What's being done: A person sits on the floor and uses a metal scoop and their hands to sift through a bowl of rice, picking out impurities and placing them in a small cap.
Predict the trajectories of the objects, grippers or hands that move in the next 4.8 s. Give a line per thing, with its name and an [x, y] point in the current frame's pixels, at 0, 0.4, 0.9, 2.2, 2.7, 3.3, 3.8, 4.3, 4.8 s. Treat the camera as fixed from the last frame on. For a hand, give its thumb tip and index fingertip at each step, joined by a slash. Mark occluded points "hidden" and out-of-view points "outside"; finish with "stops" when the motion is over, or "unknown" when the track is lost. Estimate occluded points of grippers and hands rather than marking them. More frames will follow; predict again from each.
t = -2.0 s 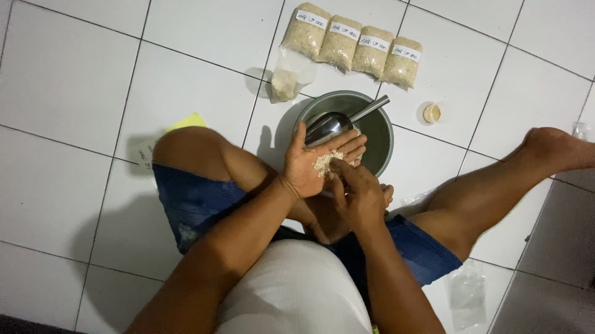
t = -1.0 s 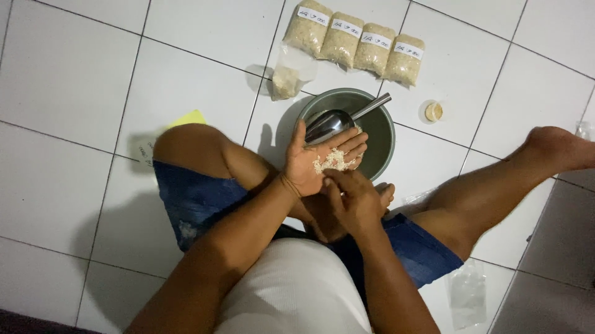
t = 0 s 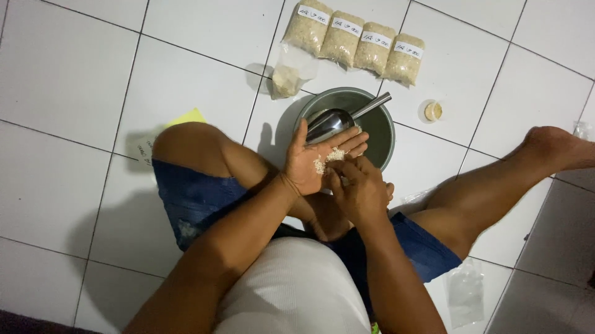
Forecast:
left hand: [297, 120]/[357, 128] [298, 122]/[357, 130] [297, 120]/[353, 127] [322, 120]/[333, 112] [306, 116]/[353, 121] [294, 113]/[353, 122] [298, 114]/[354, 124] [299, 113]/[357, 126] [300, 113]/[362, 133]
right hand: [332, 173]/[333, 167] [325, 171]/[323, 165] [360, 168]/[358, 161] [338, 159]/[337, 154] [332, 164]/[326, 145] [359, 168]/[360, 150] [350, 160]/[353, 149] [350, 161]/[347, 149] [351, 160]/[354, 156]

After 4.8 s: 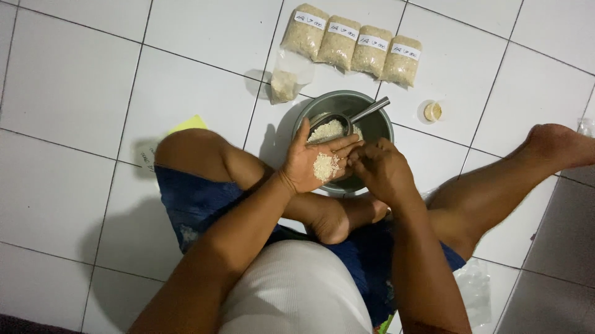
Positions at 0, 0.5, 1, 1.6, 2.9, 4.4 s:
left hand: [299, 116]/[361, 135] [295, 119]/[356, 134] [295, 120]/[352, 132] [296, 121]/[355, 133] [310, 120]/[355, 141] [301, 116]/[353, 123]
right hand: [351, 161]/[354, 157] [351, 159]/[355, 157] [460, 111]/[458, 112] [334, 165]/[325, 153] [329, 158]/[329, 155] [399, 129]/[403, 132]

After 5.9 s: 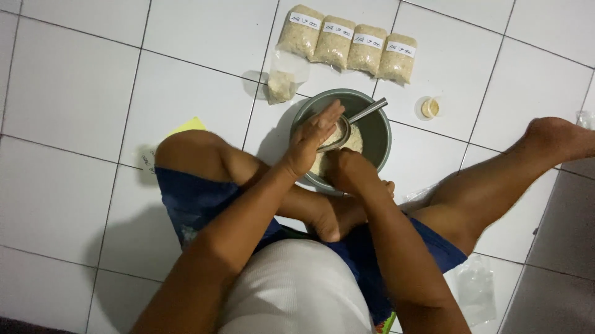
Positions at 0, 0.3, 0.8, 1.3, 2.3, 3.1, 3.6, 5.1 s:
left hand: [324, 120]/[336, 101] [314, 115]/[331, 102] [298, 118]/[340, 118] [287, 115]/[345, 119] [292, 115]/[349, 120] [302, 116]/[358, 133] [297, 117]/[354, 134] [299, 113]/[357, 130]
right hand: [334, 169]/[337, 163] [341, 164]/[337, 156] [334, 157]/[327, 138] [362, 157]/[363, 140] [346, 168]/[342, 158] [346, 171]/[343, 169] [341, 172]/[343, 165] [346, 174]/[341, 164]

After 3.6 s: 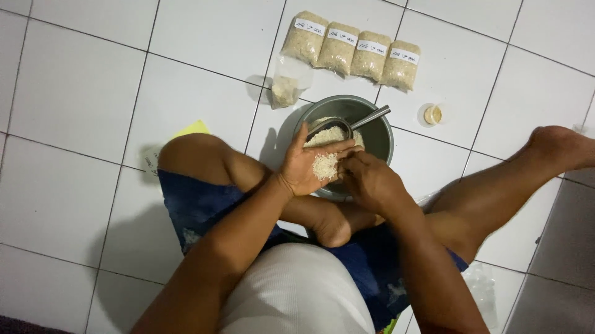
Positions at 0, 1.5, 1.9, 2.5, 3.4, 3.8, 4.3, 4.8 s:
gray-green bowl: [343, 147] [343, 147] [343, 147] [343, 147] [343, 147] [343, 147] [341, 132] [336, 113]
handful of rice grains: [325, 166] [326, 164] [326, 169] [325, 142] hidden hidden hidden hidden
left hand: [299, 123]/[355, 140] [301, 118]/[358, 136] [300, 124]/[358, 144] [319, 125]/[340, 105] [336, 162]/[337, 127] [302, 162]/[309, 126] [237, 133]/[222, 100] [223, 123]/[205, 107]
right hand: [342, 178]/[343, 170] [346, 180]/[342, 169] [342, 178]/[340, 171] [362, 171]/[362, 168] [450, 116]/[453, 113] [388, 153]/[392, 150] [374, 154]/[375, 149] [337, 194]/[338, 187]

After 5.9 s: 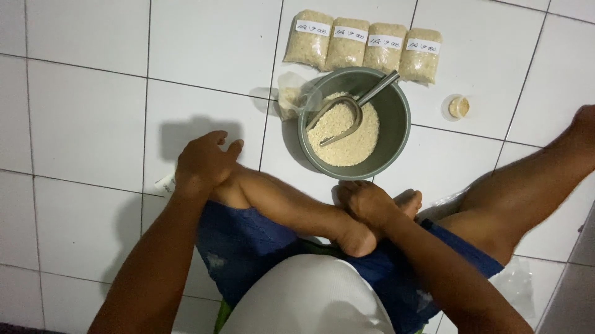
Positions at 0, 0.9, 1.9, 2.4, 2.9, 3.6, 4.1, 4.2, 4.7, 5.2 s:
gray-green bowl: [354, 123] [354, 123] [354, 123] [354, 123] [356, 148] [359, 157] stops
metal scoop: [348, 111] [348, 111] [348, 111] [348, 111] [348, 111] [350, 137] stops
left hand: [237, 139]/[220, 136] [237, 140]/[220, 134] [239, 139]/[220, 134] [241, 143]/[221, 135] [239, 151]/[221, 138] stops
right hand: [342, 205]/[347, 196] [350, 201]/[351, 196] [362, 192]/[366, 185] [386, 142]/[414, 131] [387, 176]/[409, 152] [365, 148]/[368, 131] [342, 181]/[348, 165] [349, 181]/[349, 168] [354, 159]/[352, 153] [385, 135]/[361, 135]

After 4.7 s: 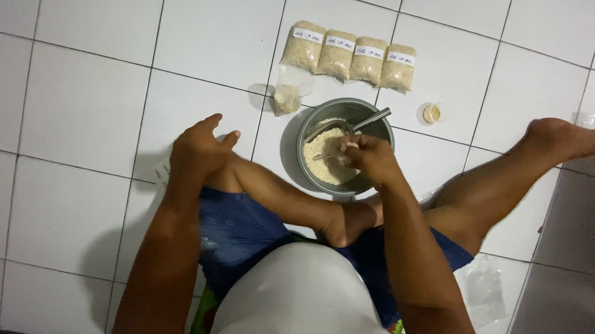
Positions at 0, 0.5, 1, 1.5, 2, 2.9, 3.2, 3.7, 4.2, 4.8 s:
right hand: [341, 148]/[339, 144] [369, 128]/[347, 129] [370, 134]/[349, 133] [363, 138]/[347, 130] [358, 141]/[344, 128] [350, 137]/[340, 128] [348, 136]/[339, 129] [341, 136]/[338, 129] [336, 136]/[334, 132] [342, 137]/[340, 133]

